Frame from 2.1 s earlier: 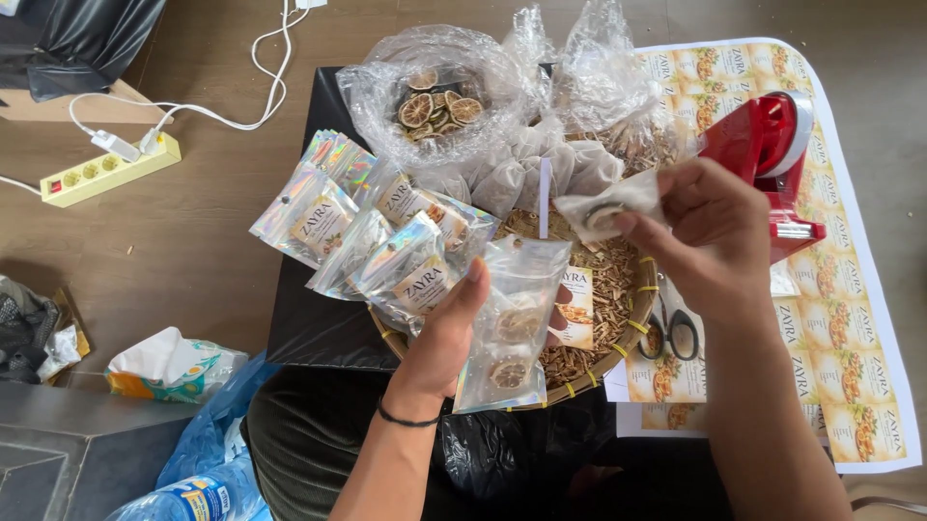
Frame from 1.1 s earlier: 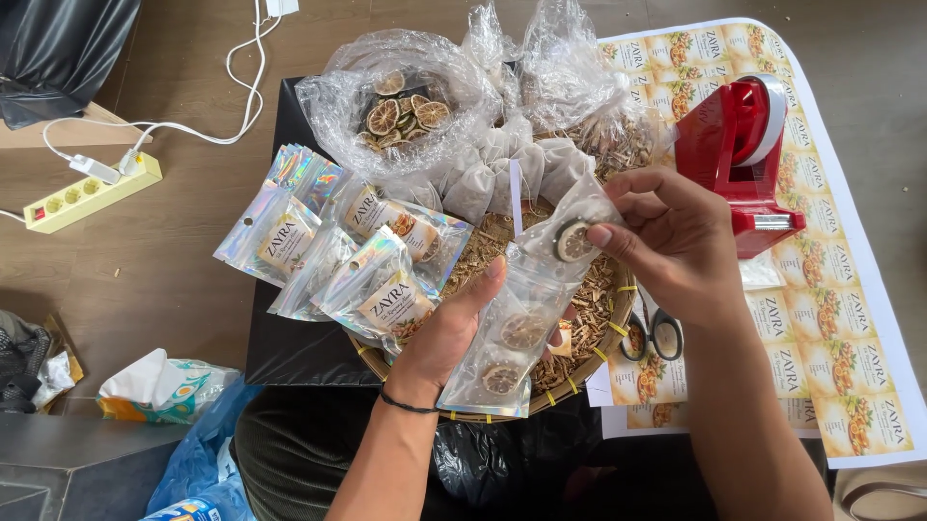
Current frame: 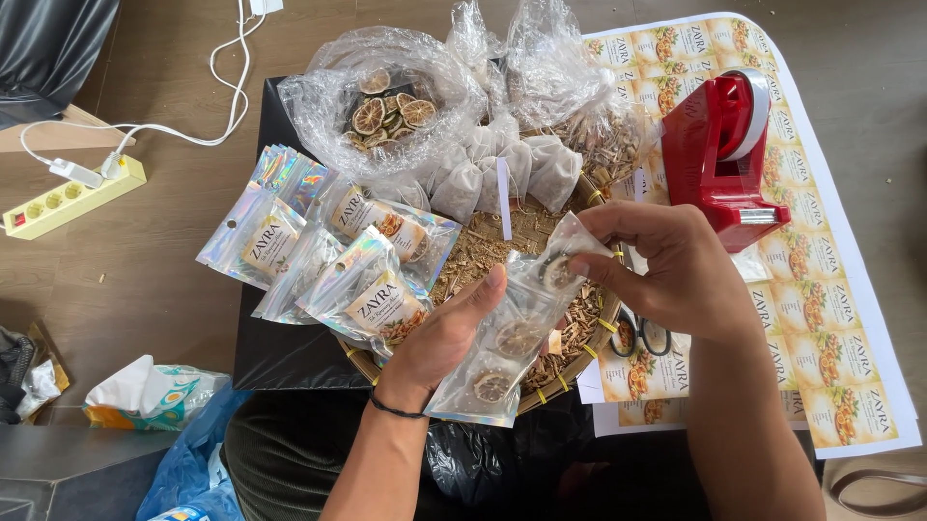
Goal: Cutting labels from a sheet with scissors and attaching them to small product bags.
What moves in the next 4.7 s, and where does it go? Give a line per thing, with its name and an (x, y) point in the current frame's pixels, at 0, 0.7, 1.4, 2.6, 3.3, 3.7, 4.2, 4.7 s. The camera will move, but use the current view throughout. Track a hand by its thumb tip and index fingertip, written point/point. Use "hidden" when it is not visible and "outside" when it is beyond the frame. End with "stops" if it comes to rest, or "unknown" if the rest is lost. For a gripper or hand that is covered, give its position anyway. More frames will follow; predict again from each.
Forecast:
clear holographic zip pouch: (503, 342) (508, 345) (507, 355) (508, 353) (509, 350) (511, 355) stops
white tea sachet with dried lime slice: (558, 263) (544, 282) (541, 298) (534, 295) (533, 300) (536, 309) stops
left hand: (496, 279)/(515, 266) (505, 282)/(524, 274) (515, 293)/(524, 285) (500, 279)/(541, 265) (504, 284)/(532, 273) (510, 289)/(521, 274) (519, 289)/(525, 277) (519, 290)/(527, 279)
right hand: (575, 273)/(566, 236) (560, 290)/(570, 271) (566, 306)/(569, 284) (555, 287)/(542, 295) (550, 305)/(546, 281) (559, 310)/(558, 311) (553, 333)/(559, 299) (549, 343)/(553, 314)

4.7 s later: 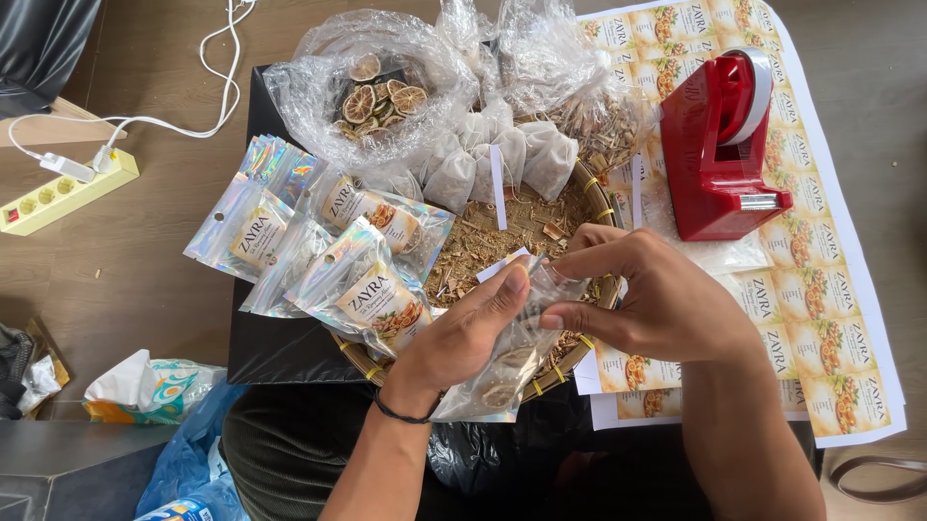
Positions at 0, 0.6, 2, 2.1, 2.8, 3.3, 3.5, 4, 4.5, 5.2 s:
clear holographic zip pouch: (510, 347) (512, 350) (524, 327) (527, 327) (522, 337) (519, 334) (519, 335) (507, 339) (473, 308) (479, 310)
white tea sachet with dried lime slice: (536, 304) (534, 308) (537, 297) (540, 297) (532, 306) (527, 301) (527, 302) (518, 301) (480, 273) (486, 282)
left hand: (513, 280)/(523, 268) (511, 279)/(548, 298) (536, 330)/(561, 265) (535, 329)/(559, 268) (536, 327)/(565, 287) (541, 322)/(568, 292) (539, 320)/(564, 291) (527, 314)/(553, 286) (475, 276)/(502, 238) (479, 294)/(504, 243)
right hand: (544, 334)/(549, 305) (539, 321)/(552, 314) (559, 297)/(545, 252) (556, 297)/(541, 262) (561, 324)/(548, 289) (560, 312)/(564, 278) (557, 308)/(566, 292) (543, 298)/(538, 286) (581, 260)/(559, 230) (552, 280)/(554, 264)

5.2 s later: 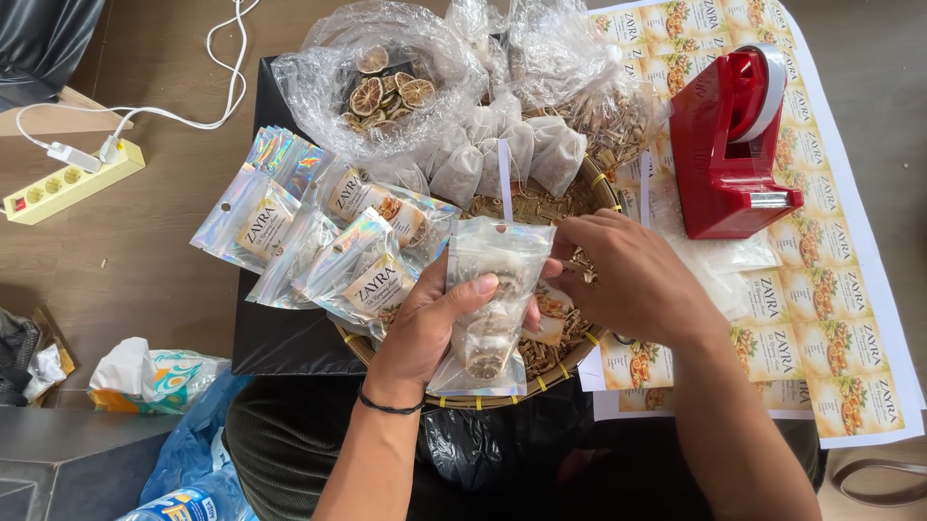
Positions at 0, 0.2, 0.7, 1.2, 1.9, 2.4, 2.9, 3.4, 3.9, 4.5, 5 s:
clear holographic zip pouch: (490, 307) (491, 311) (509, 333) (509, 338) (506, 344) (509, 348) stops
white tea sachet with dried lime slice: (497, 279) (498, 285) (525, 313) (525, 319) (525, 326) (528, 331) (537, 338) stops
cut ZAYRA paper label: (550, 307) (582, 272) (631, 212) (609, 220) (600, 249) (593, 255) (600, 262) (598, 269) (608, 278) (610, 277) (594, 275)
left hand: (489, 291)/(515, 239) (492, 297)/(522, 245) (506, 302)/(549, 280) (498, 301)/(528, 275) (492, 292)/(528, 277) (504, 293)/(543, 280) (518, 305)/(539, 287) (526, 303)/(563, 283) (532, 307)/(540, 294) (531, 304)/(542, 292) (520, 301)/(541, 286)
right hand: (561, 278)/(563, 262) (601, 270)/(605, 261) (666, 216)/(699, 187) (646, 212)/(655, 168) (631, 238)/(632, 190) (610, 265)/(611, 213) (613, 249)/(608, 223) (618, 263)/(608, 225) (626, 262)/(616, 251) (632, 265)/(619, 251) (614, 272)/(607, 236)

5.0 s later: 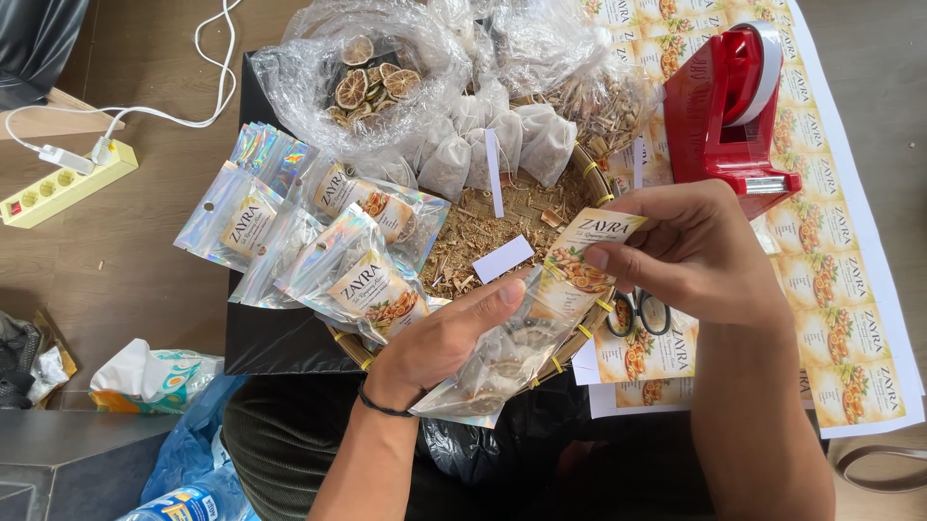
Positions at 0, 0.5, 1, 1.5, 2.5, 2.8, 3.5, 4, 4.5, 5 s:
cut ZAYRA paper label: (582, 266) (573, 262) (573, 258) (566, 289) (557, 297) (557, 304) (542, 314) (536, 314) stops
left hand: (508, 295)/(532, 279) (504, 286)/(527, 264) (501, 282)/(533, 260) (507, 285)/(535, 264) (511, 283)/(552, 278) (515, 283)/(561, 297) (510, 278)/(561, 282) (510, 276)/(557, 289) (502, 274)/(553, 275) (503, 276)/(543, 263)
right hand: (601, 262)/(594, 226) (593, 279)/(589, 234) (591, 258)/(575, 246) (586, 287)/(571, 283) (586, 281)/(567, 266) (584, 291)/(582, 290) (574, 281)/(569, 284) (579, 277)/(569, 270) (589, 273)/(569, 261) (566, 320)/(555, 276)

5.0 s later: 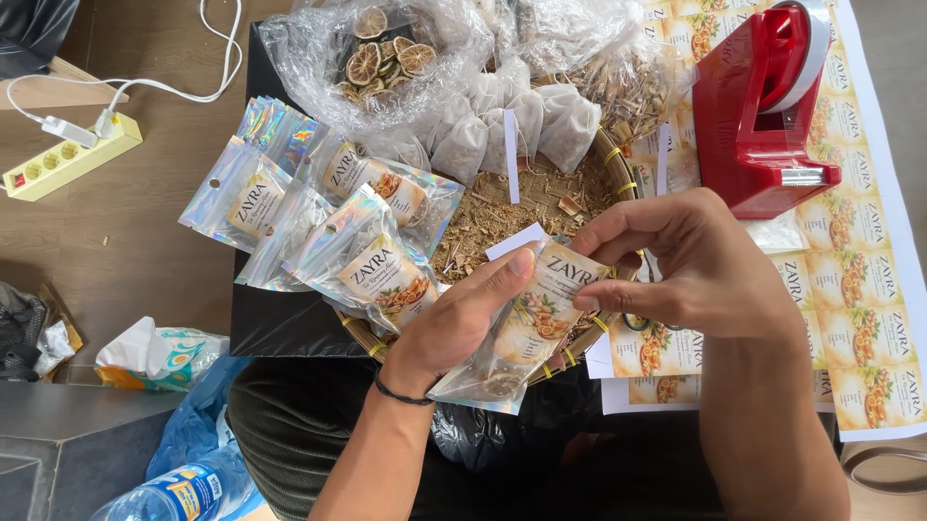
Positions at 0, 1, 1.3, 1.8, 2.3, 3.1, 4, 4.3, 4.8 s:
clear holographic zip pouch: (520, 329) (540, 307) (542, 304) (539, 302) (541, 311) (542, 307) (541, 304) stops
cut ZAYRA paper label: (546, 307) (557, 285) (559, 283) (556, 281) (558, 293) (556, 286) (557, 285) (558, 289) (556, 273)
left hand: (519, 262)/(559, 250) (517, 364)/(563, 259) (516, 358)/(565, 257) (513, 359)/(559, 252) (516, 364)/(564, 265) (517, 355)/(558, 257) (516, 358)/(554, 256) (515, 356)/(552, 256) (512, 353)/(536, 250)
right hand: (584, 310)/(574, 263) (589, 277)/(582, 246) (590, 271)/(583, 243) (588, 275)/(579, 231) (585, 311)/(585, 269) (577, 291)/(566, 251) (576, 292)/(576, 261) (580, 311)/(587, 267) (581, 299)/(578, 234)

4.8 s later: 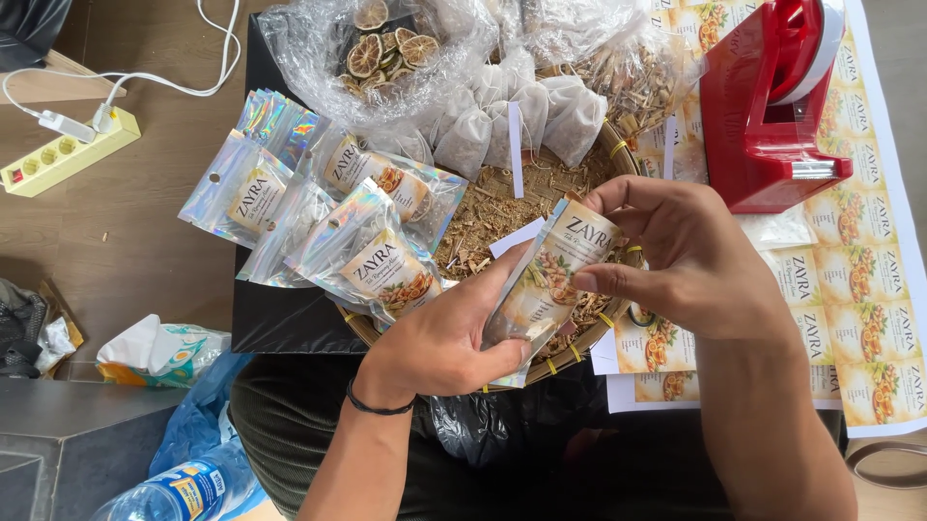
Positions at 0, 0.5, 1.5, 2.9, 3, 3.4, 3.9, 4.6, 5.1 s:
clear holographic zip pouch: (540, 297) (543, 301) (540, 304) (535, 315) (534, 314) (534, 319) (534, 317) (533, 318) (527, 307)
cut ZAYRA paper label: (559, 269) (558, 285) (551, 298) (544, 327) (543, 323) (541, 332) (541, 331) (540, 334) (525, 326)
left hand: (514, 350)/(538, 246) (514, 357)/(553, 254) (520, 369)/(561, 255) (531, 333)/(563, 262) (521, 311)/(554, 258) (523, 296)/(559, 264) (530, 289)/(569, 257) (523, 284)/(562, 257) (508, 285)/(544, 248)
right hand: (584, 295)/(581, 229) (587, 292)/(583, 276) (585, 280)/(587, 242) (581, 284)/(577, 244) (576, 294)/(576, 241) (573, 292)/(576, 238) (562, 292)/(569, 231) (565, 292)/(581, 223) (593, 257)/(608, 214)

